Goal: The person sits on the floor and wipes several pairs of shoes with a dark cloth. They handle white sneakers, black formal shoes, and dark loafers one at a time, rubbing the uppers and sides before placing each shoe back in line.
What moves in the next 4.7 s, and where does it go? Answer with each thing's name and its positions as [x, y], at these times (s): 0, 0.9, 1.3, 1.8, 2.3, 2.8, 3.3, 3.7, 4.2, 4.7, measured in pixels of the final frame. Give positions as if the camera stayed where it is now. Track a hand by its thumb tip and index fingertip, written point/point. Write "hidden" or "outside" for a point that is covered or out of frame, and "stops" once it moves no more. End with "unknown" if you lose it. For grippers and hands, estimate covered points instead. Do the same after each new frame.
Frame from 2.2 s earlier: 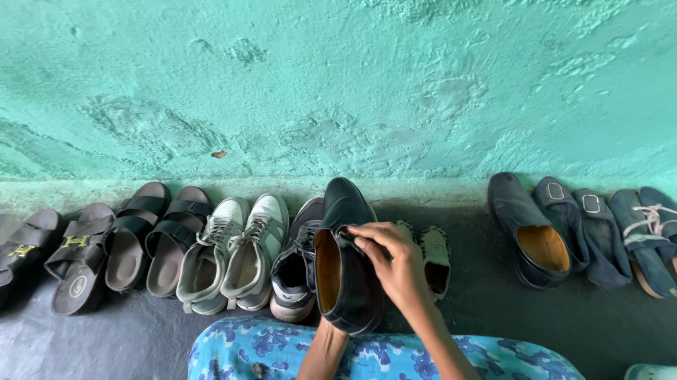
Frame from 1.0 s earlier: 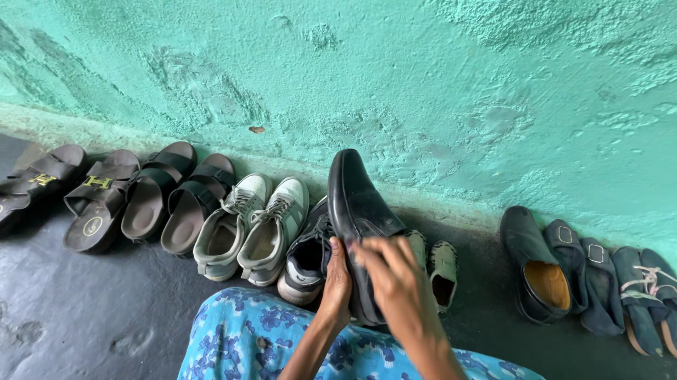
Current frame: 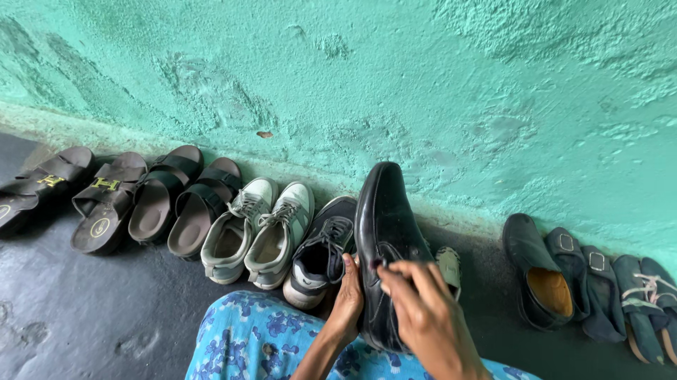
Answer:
black leather slip-on shoe: [389, 249] [424, 283] [405, 230] [423, 209] [434, 229] [437, 254] [419, 253] [420, 259] [420, 261] [425, 273]
small dark cloth: [379, 264] [394, 300] [437, 295] [417, 254] [436, 326] [496, 267] [449, 268] [465, 251] [453, 259] [434, 235]
left hand: [343, 257]/[376, 253] [360, 289]/[398, 274] [368, 226]/[400, 241] [386, 208]/[412, 215] [398, 228]/[435, 230] [398, 252]/[431, 256] [387, 264]/[416, 272] [390, 265]/[409, 265] [393, 269]/[407, 263] [402, 279]/[412, 266]
right hand: [393, 293]/[382, 274] [429, 332]/[406, 300] [391, 334]/[383, 318] [445, 287]/[426, 267] [448, 347]/[448, 338] [514, 279]/[514, 262] [484, 288]/[459, 265] [495, 273]/[477, 252] [481, 265]/[465, 249] [454, 243]/[438, 231]

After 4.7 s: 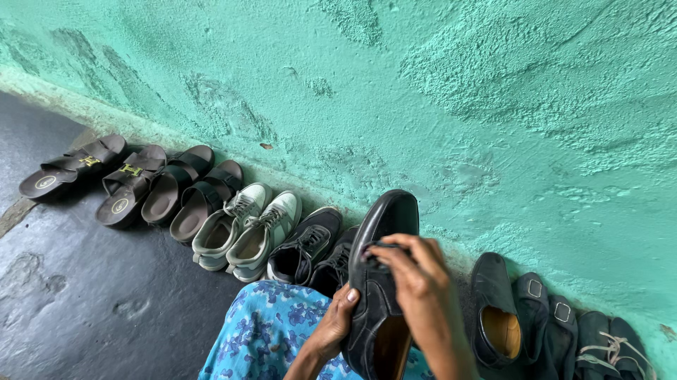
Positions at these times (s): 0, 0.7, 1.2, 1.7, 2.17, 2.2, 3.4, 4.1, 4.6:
black leather slip-on shoe: [379, 287] [383, 287] [379, 291] [374, 284] [375, 268] [376, 269] [344, 269] [341, 246] [349, 254]
small dark cloth: [374, 252] [396, 219] [379, 255] [411, 241] [412, 284] [411, 287] [380, 278] [336, 291] [337, 305]
left hand: [354, 287]/[372, 280] [353, 287]/[370, 281] [357, 290]/[373, 284] [335, 286]/[360, 288] [334, 284]/[355, 281] [331, 284]/[353, 281] [305, 265]/[352, 269] [304, 264]/[340, 257] [312, 263]/[348, 264]
right hand: [390, 261]/[377, 249] [409, 221]/[397, 210] [384, 265]/[371, 255] [414, 244]/[416, 232] [367, 312]/[349, 300] [363, 318]/[348, 307] [386, 292]/[383, 279] [354, 310]/[355, 289] [343, 333]/[335, 306]

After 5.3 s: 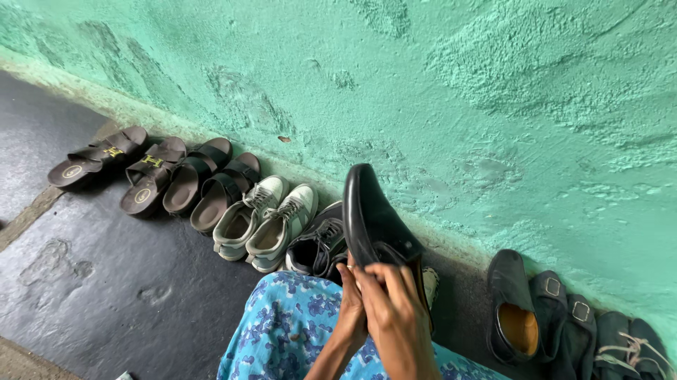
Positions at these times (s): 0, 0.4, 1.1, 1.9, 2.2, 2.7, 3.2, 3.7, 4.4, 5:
black leather slip-on shoe: [379, 245] [390, 272] [404, 270] [409, 284] [409, 286] [416, 292] [392, 270] [403, 280] [464, 278] [541, 262]
small dark cloth: [388, 249] [405, 221] [418, 229] [417, 256] [423, 247] [431, 228] [400, 309] [402, 289] [445, 330] [494, 339]
left hand: [341, 266]/[364, 249] [352, 265]/[391, 269] [367, 258]/[388, 253] [376, 294]/[384, 258] [373, 295]/[384, 265] [379, 294]/[386, 269] [350, 290]/[345, 240] [355, 293]/[352, 238] [396, 291]/[406, 247] [452, 308]/[472, 265]
right hand: [368, 294]/[362, 269] [410, 214]/[408, 193] [431, 285]/[419, 235] [423, 260]/[420, 241] [417, 247]/[418, 238] [437, 229]/[438, 215] [406, 328]/[405, 310] [413, 301]/[414, 282] [451, 324]/[450, 309] [496, 333]/[501, 319]

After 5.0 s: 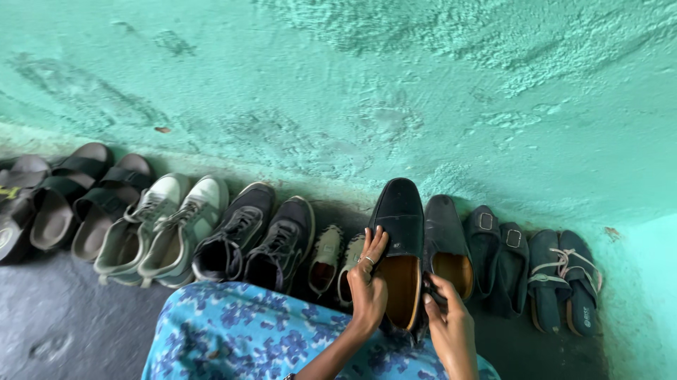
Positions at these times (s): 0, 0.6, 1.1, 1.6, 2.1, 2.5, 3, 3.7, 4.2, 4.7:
black leather slip-on shoe: [398, 255] [439, 215] [441, 209] [448, 210] [408, 232] [356, 259] stops
black leather slip-on shoe: [447, 251] [447, 251] [445, 250] [448, 248] [408, 235] [349, 256] [344, 262] [353, 278] [348, 268] [357, 276]
small dark cloth: [426, 301] [436, 297] [438, 275] [446, 267] [409, 278] [360, 283] [309, 291] [339, 267] [315, 306] [325, 286]
left hand: [372, 286]/[385, 234] [379, 271]/[396, 228] [378, 266]/[390, 224] [396, 252]/[387, 223] [353, 236]/[382, 223] [305, 251]/[345, 249] [298, 264]/[335, 266] [307, 281]/[339, 271] [307, 277]/[336, 281] [319, 287]/[340, 273]
right hand: [426, 295]/[431, 278] [450, 286]/[455, 277] [429, 292]/[435, 280] [443, 281]/[447, 272] [397, 299]/[405, 287] [371, 283]/[371, 260] [326, 301]/[303, 285] [349, 261]/[328, 241] [348, 327]/[322, 314] [347, 304]/[324, 286]

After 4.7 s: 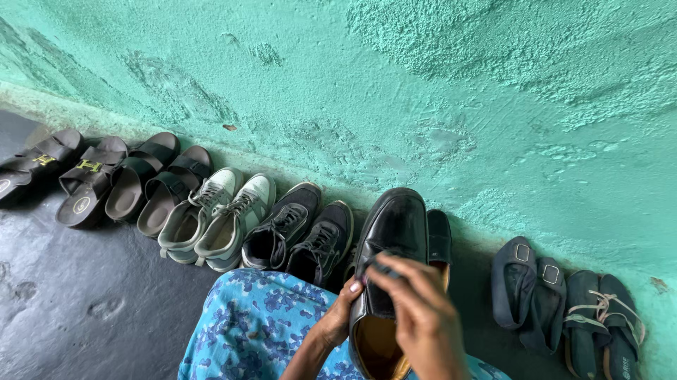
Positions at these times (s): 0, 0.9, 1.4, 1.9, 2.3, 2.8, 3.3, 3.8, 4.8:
black leather slip-on shoe: [388, 281] [383, 288] [385, 293] [387, 291] [388, 297] [402, 296] [400, 298] [395, 299] [320, 269]
small dark cloth: [379, 269] [415, 269] [416, 235] [426, 286] [403, 248] [440, 214] [413, 230] [408, 233] [343, 254]
left hand: [358, 281]/[375, 275] [346, 285]/[376, 289] [354, 291]/[377, 285] [354, 289]/[375, 279] [366, 302]/[386, 276] [392, 315]/[384, 264] [395, 316]/[388, 264] [379, 309]/[385, 267] [279, 255]/[316, 245]
right hand: [397, 288]/[379, 268] [427, 292]/[416, 268] [421, 243]/[425, 226] [422, 289]/[426, 273] [406, 253]/[402, 230] [446, 243]/[438, 214] [440, 269]/[414, 237] [426, 254]/[398, 236] [361, 255]/[351, 228]

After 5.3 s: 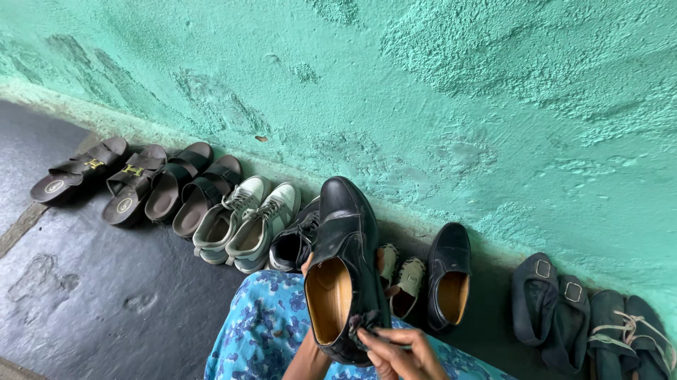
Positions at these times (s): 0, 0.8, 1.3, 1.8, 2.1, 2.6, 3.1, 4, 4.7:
black leather slip-on shoe: [345, 269] [333, 264] [345, 272] [329, 265] [331, 265] [325, 262] [327, 259] [333, 258] [323, 248]
small dark cloth: [366, 327] [368, 309] [367, 184] [356, 321] [348, 239] [367, 309] [343, 293] [347, 310] [351, 277]
left hand: [311, 259]/[364, 246] [306, 253]/[349, 245] [310, 257]/[341, 252] [295, 252]/[352, 240] [298, 253]/[323, 245] [286, 247]/[322, 229] [286, 250]/[327, 233] [288, 255]/[321, 241] [282, 250]/[316, 237]
right hand: [372, 346]/[361, 324] [364, 329]/[363, 308] [371, 208]/[373, 194] [354, 334]/[357, 329] [357, 256]/[361, 235] [368, 334]/[366, 319] [353, 321]/[343, 301] [364, 335]/[340, 324] [357, 309]/[337, 288]

